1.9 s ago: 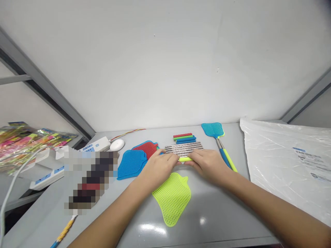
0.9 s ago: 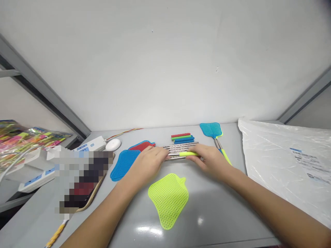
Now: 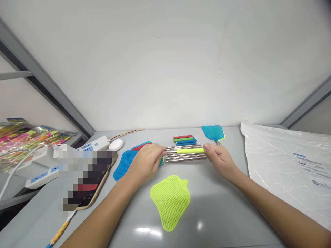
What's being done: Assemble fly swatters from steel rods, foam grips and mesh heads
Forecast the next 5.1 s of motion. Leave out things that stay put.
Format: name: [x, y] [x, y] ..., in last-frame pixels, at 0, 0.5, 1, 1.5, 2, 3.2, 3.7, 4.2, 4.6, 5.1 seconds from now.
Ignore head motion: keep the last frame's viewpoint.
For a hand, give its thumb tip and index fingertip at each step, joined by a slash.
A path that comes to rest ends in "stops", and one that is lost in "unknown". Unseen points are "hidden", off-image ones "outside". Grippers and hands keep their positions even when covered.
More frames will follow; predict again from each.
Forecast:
lime green foam grip: [190, 151] [195, 161] [191, 168] [191, 166] [194, 164] [198, 161] hidden hidden hidden hidden
telescopic steel rod: [171, 151] hidden hidden hidden [184, 164] [185, 160] [188, 160] [193, 161] [191, 168] [187, 187]
left hand: [164, 153]/[166, 154] [176, 165]/[176, 167] [181, 169]/[181, 170] [183, 169]/[181, 167] [179, 167]/[178, 165] [175, 161]/[177, 161] [178, 164]/[176, 164] [192, 207]/[185, 181] [192, 203]/[182, 179] [180, 203]/[171, 176]
right hand: [205, 146]/[213, 160] [196, 158]/[207, 168] [192, 168]/[192, 171] [189, 169]/[198, 172] [191, 164]/[198, 167] [195, 160]/[195, 161] [200, 157]/[202, 162] [199, 156]/[206, 165] [195, 162]/[202, 170] [191, 178]/[190, 178]

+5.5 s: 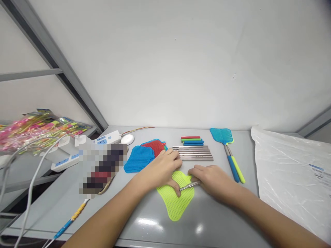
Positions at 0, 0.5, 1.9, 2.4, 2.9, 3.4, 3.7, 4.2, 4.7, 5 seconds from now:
lime green mesh swatter head: [176, 195] [177, 183] [174, 182] [170, 181] [170, 182] [170, 183] [171, 174] [169, 157] [163, 153] [165, 155]
lime green foam grip: hidden hidden hidden hidden hidden hidden hidden [212, 161] [205, 160] [205, 161]
telescopic steel rod: [190, 185] [192, 179] [200, 176] [200, 169] [199, 171] [200, 172] [201, 168] [199, 159] [192, 158] [193, 159]
left hand: [184, 195]/[176, 173] [188, 173]/[180, 168] [180, 163]/[181, 164] [178, 159]/[176, 166] [178, 162]/[176, 163] [182, 159]/[176, 162] [170, 142]/[170, 146] [172, 144]/[174, 143] [168, 141]/[170, 141] [171, 143]/[172, 143]
right hand: [197, 177]/[192, 178] [204, 176]/[196, 174] [197, 169]/[200, 170] [202, 161]/[206, 167] [202, 164]/[209, 169] [201, 165]/[208, 170] [203, 161]/[212, 167] [209, 158]/[212, 161] [203, 162]/[209, 165] [204, 162]/[210, 165]

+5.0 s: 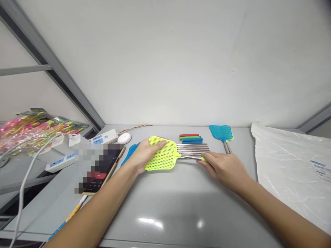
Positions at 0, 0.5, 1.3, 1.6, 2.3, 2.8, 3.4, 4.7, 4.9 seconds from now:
lime green mesh swatter head: [162, 154] [160, 153] [156, 132] [151, 131] [140, 128] [141, 126] [142, 125] [159, 115] [149, 117]
lime green foam grip: [204, 159] [204, 159] [198, 170] [191, 165] [191, 167] [192, 169] [189, 170] [199, 206] [202, 198]
telescopic steel rod: [191, 157] [191, 157] [181, 155] [176, 152] [171, 151] [172, 152] [172, 153] [178, 154] [174, 152]
left hand: [168, 142]/[170, 141] [164, 139]/[168, 139] [172, 144]/[182, 144] [164, 139]/[173, 141] [151, 133]/[160, 136] [160, 136]/[171, 141] [164, 139]/[175, 147] [183, 152]/[194, 167] [179, 149]/[188, 164]
right hand: [202, 161]/[209, 164] [201, 160]/[207, 163] [192, 169]/[188, 166] [193, 168]/[187, 169] [192, 171]/[189, 174] [191, 172]/[188, 174] [189, 172]/[192, 181] [184, 176]/[191, 190] [184, 171]/[193, 185]

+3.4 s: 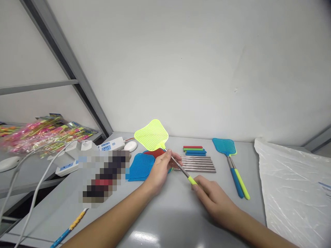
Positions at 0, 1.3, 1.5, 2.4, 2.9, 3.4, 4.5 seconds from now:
lime green mesh swatter head: [152, 136] [168, 127] [159, 128] [157, 125] [146, 120] [128, 114] [126, 103]
lime green foam grip: [194, 183] [203, 222] [207, 213] [208, 214] [209, 213] [214, 221] [213, 220]
telescopic steel rod: [178, 164] [183, 166] [180, 163] [178, 159] [172, 157] [163, 156] [161, 149]
left hand: [171, 150]/[181, 159] [188, 164]/[199, 180] [185, 161]/[193, 176] [186, 162]/[194, 174] [175, 152]/[181, 163] [153, 136]/[157, 144] [162, 143]/[167, 154]
right hand: [194, 185]/[196, 194] [189, 189]/[196, 204] [189, 183]/[197, 199] [189, 183]/[197, 198] [188, 183]/[199, 197] [187, 191]/[200, 201] [187, 190]/[201, 198]

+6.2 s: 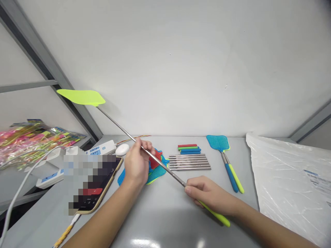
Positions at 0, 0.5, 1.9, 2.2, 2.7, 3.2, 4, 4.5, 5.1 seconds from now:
lime green mesh swatter head: [83, 97] [76, 79] [27, 135] [23, 124] [28, 136] [27, 127] [32, 139] [21, 119] [27, 121]
lime green foam grip: [215, 214] [216, 211] hidden hidden hidden [253, 167] [265, 159] [246, 154] [229, 150]
telescopic steel rod: [141, 146] [141, 136] [136, 152] [135, 147] [142, 150] [123, 155] [142, 149] [126, 143] [127, 141]
left hand: [142, 138]/[146, 149] [167, 155]/[175, 165] [166, 153]/[177, 156] [159, 148]/[169, 151] [157, 146]/[165, 149] [169, 156]/[180, 158] [141, 144]/[154, 145] [103, 139]/[118, 139] [102, 137]/[117, 138]
right hand: [185, 189]/[199, 200] [189, 186]/[201, 196] [221, 170]/[228, 176] [227, 169]/[237, 174] [232, 163]/[235, 169] [207, 164]/[211, 171] [215, 158]/[222, 161] [220, 153]/[225, 158] [224, 149]/[233, 155]

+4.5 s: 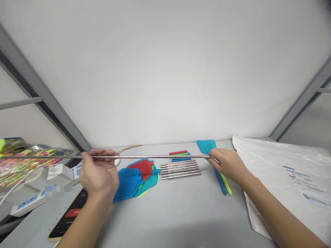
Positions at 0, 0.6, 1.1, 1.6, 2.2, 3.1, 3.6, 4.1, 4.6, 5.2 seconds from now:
lime green mesh swatter head: [2, 145] [8, 146] [2, 167] outside [5, 161] [14, 171] [20, 167] [29, 166] [62, 164] [79, 175]
lime green foam grip: [229, 158] [216, 155] [245, 154] [220, 157] [218, 159] [208, 169] [205, 169] [213, 160] [217, 159] [224, 165]
telescopic steel rod: [114, 157] [115, 155] [130, 160] [120, 158] [110, 165] [115, 174] [117, 172] [141, 161] [154, 160] [158, 170]
left hand: [90, 155]/[106, 154] [89, 153]/[105, 153] [127, 156]/[139, 158] [106, 153]/[114, 163] [135, 156]/[138, 172] [153, 164]/[156, 180] [159, 165]/[162, 180] [134, 154]/[141, 166] [133, 154]/[137, 167] [152, 162]/[154, 182]
right hand: [207, 158]/[213, 163] [211, 154]/[219, 159] [213, 151]/[224, 158] [212, 153]/[223, 160] [210, 154]/[220, 162] [201, 160]/[209, 168] [199, 162]/[206, 170] [206, 155]/[215, 163] [210, 154]/[219, 161] [204, 161]/[209, 168]

